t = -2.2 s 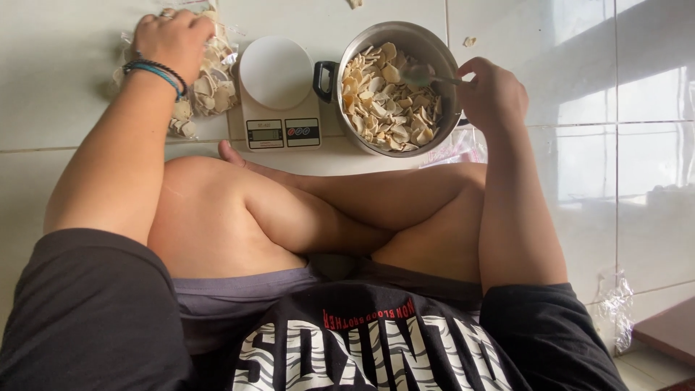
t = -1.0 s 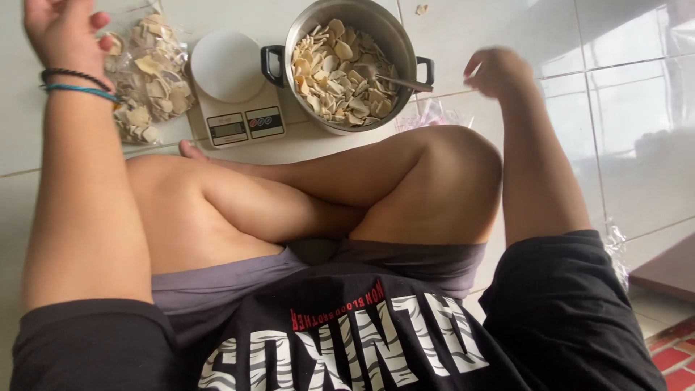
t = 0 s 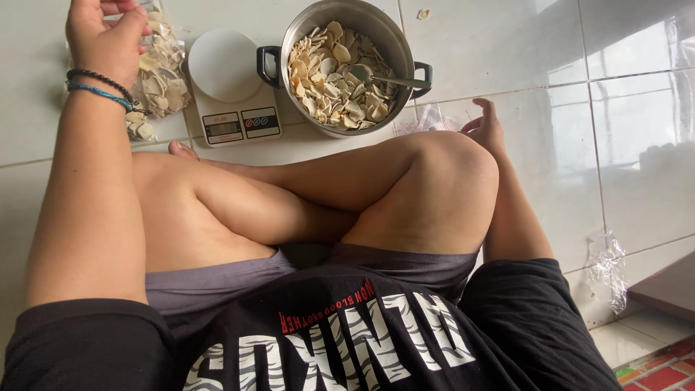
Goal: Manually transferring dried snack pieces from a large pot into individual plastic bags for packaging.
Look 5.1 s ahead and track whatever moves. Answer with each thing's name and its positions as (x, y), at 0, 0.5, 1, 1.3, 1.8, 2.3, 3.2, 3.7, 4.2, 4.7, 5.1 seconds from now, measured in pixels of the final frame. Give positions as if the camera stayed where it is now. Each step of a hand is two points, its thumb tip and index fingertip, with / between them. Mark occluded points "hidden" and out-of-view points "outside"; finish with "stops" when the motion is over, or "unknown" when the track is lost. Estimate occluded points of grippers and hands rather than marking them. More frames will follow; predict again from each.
metal spoon: (384, 79) (384, 79) (384, 79) (384, 79) (383, 79) (372, 40) (330, 9) (287, 57) (305, 54) (304, 66) (298, 65)
clear plastic zip bag: hidden hidden (357, 40) (295, 53) (298, 44) (304, 46) outside (251, 8) (282, 36) (281, 42) (280, 49)
left hand: (139, 11)/outside (166, 27)/(156, 12) (362, 88)/(381, 36) (302, 63)/(300, 64) (294, 54)/(283, 58) (300, 58)/(284, 62) (280, 26)/outside (275, 11)/outside (279, 14)/outside (284, 22)/(271, 8) (240, 11)/(253, 20)
right hand: (457, 137)/(475, 102) (502, 107)/(504, 89) (348, 61)/(340, 36) (380, 45)/(385, 54) (412, 84)/(402, 78) (414, 37)/(413, 42) (348, 60)/(343, 30) (319, 88)/(311, 55) (328, 78)/(314, 54) (323, 84)/(304, 63) (338, 80)/(324, 54)

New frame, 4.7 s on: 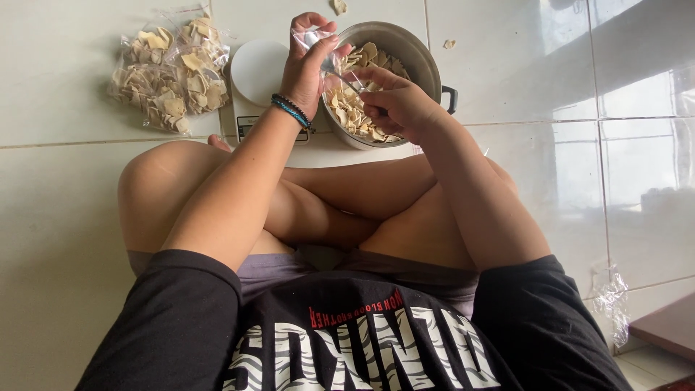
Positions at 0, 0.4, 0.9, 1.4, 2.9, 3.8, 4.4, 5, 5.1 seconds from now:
metal spoon: (347, 80) (342, 79) (416, 77) (412, 97) (394, 118) (403, 88) (388, 57) (404, 80) (391, 83)
clear plastic zip bag: (328, 56) (322, 63) (289, 35) (298, 41) (308, 52) (309, 50) (348, 54) (295, 35) (295, 34)
left hand: (334, 39)/(324, 26) (293, 26)/(300, 34) (237, 19)/(265, 29) (243, 22)/(274, 35) (250, 31)/(281, 44) (250, 34)/(274, 43) (295, 40)/(312, 51) (246, 32)/(279, 41) (248, 34)/(280, 42)
right hand: (362, 98)/(346, 77) (375, 96)/(364, 71) (443, 76)/(432, 76) (423, 88)/(411, 96) (409, 118)/(395, 120) (425, 93)/(409, 94) (410, 67)/(401, 67) (412, 87)/(410, 82) (413, 86)/(396, 83)

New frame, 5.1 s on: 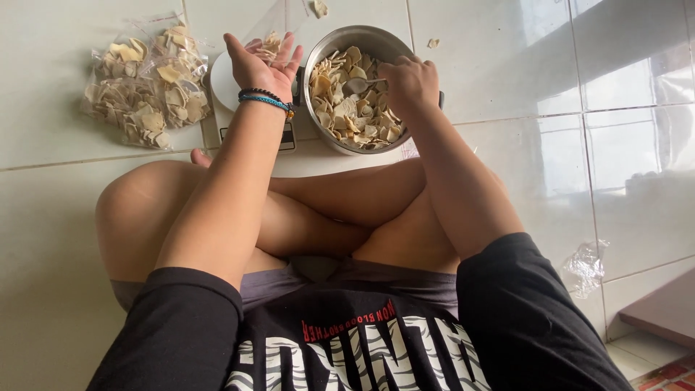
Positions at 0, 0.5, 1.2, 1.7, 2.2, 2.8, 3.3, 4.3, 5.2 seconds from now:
metal spoon: (374, 81) (373, 106) (373, 109) (387, 94) (405, 93) (393, 85) (400, 71) (390, 73) (388, 104)
clear plastic zip bag: (274, 35) (280, 46) (286, 52) (302, 63) (339, 63) (370, 81) (373, 75) (289, 36) (295, 47)
left hand: (225, 36)/(259, 43) (231, 41)/(259, 55) (237, 42)/(261, 58) (251, 49)/(271, 61) (293, 42)/(310, 56) (328, 60)/(349, 73) (360, 77)/(359, 103) (262, 16)/(288, 29) (269, 24)/(285, 32)
right hand: (397, 82)/(380, 80) (396, 100)/(382, 103) (391, 108)/(376, 111) (410, 96)/(396, 96) (440, 88)/(415, 97) (418, 86)/(424, 97) (427, 71)/(420, 64) (416, 73)/(402, 74) (406, 101)/(400, 104)

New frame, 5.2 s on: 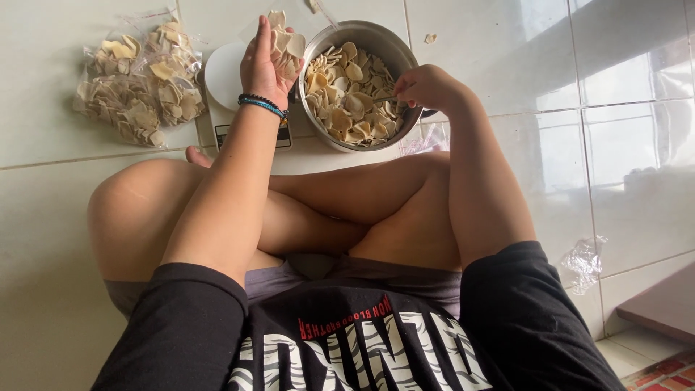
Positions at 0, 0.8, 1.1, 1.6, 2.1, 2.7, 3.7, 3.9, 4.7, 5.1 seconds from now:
metal spoon: (386, 99) (397, 27) (384, 29) (411, 66) (380, 98) (386, 101) (397, 34) outside (386, 23) (386, 24)
clear plastic zip bag: (291, 41) (344, 59) (336, 53) (307, 29) (293, 26) (290, 32) (350, 60) (335, 35) (362, 62) (310, 32)
left hand: (264, 18)/(281, 27) (321, 39)/(342, 47) (322, 37)/(335, 37) (297, 19)/(299, 22) (291, 15)/(290, 15) (289, 25)/(280, 22) (342, 56)/(333, 65) (312, 26)/(327, 14) (364, 94)/(363, 42) (298, 1)/(296, 2)
right hand: (404, 96)/(397, 98) (435, 31)/(430, 33) (422, 34)/(420, 39) (443, 65)/(426, 67) (398, 96)/(389, 96) (399, 96)/(391, 99) (431, 33)/(427, 37) (465, 16)/(457, 12) (388, 47)/(396, 53) (385, 42)/(393, 46)

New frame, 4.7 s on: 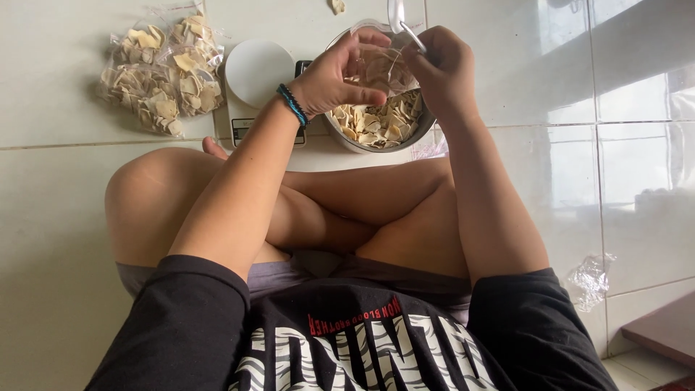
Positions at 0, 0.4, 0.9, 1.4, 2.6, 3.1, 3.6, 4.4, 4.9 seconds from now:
metal spoon: (408, 30) (408, 31) (414, 35) (417, 37) (417, 40) (402, 50) (397, 101) (393, 103) (420, 59)
clear plastic zip bag: (382, 67) (332, 35) (249, 60) (259, 65) (251, 66) (252, 65) (251, 54) (284, 28) (331, 64)
left hand: (382, 99)/(385, 47) (324, 4)/(321, 5) (239, 47)/(238, 46) (228, 66)/(225, 61) (234, 83)/(235, 84) (238, 88)/(234, 96) (231, 56)/(228, 57) outside/(278, 6) (337, 86)/(332, 48)
right hand: (408, 54)/(416, 60) (406, 49)/(413, 53) (415, 56)/(424, 63) (418, 56)/(427, 62) (418, 59)/(426, 64) (414, 72)/(423, 72) (424, 101)/(403, 104) (412, 102)/(406, 106) (443, 72)/(439, 75)

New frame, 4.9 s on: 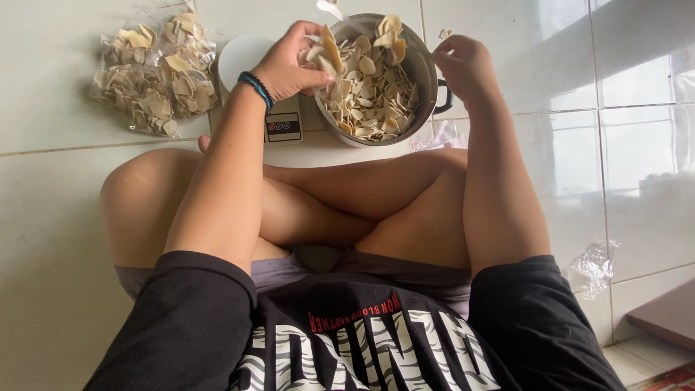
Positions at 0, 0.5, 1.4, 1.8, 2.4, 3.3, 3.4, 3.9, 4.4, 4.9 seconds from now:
metal spoon: (415, 48) (397, 45) (405, 57) (395, 47) (437, 10) (405, 9) (404, 19) (397, 52) (394, 70) (405, 80)
clear plastic zip bag: (324, 56) (353, 66) (356, 71) (354, 67) (326, 41) (352, 61) (354, 65) (352, 88) (354, 98) (349, 107)
left hand: (331, 78)/(325, 40) (348, 97)/(347, 59) (349, 102)/(353, 56) (348, 93)/(357, 50) (313, 18)/(327, 14) (350, 74)/(355, 48) (350, 86)/(357, 55) (352, 108)/(365, 71) (353, 106)/(356, 74) (351, 121)/(359, 91)
right hand: (439, 60)/(435, 63) (426, 51)/(421, 50) (440, 65)/(436, 61) (424, 48)/(423, 52) (464, 13)/(468, 36) (454, 27)/(444, 32) (451, 31)/(444, 38) (436, 47)/(437, 56) (430, 63)/(426, 66) (445, 82)/(435, 80)

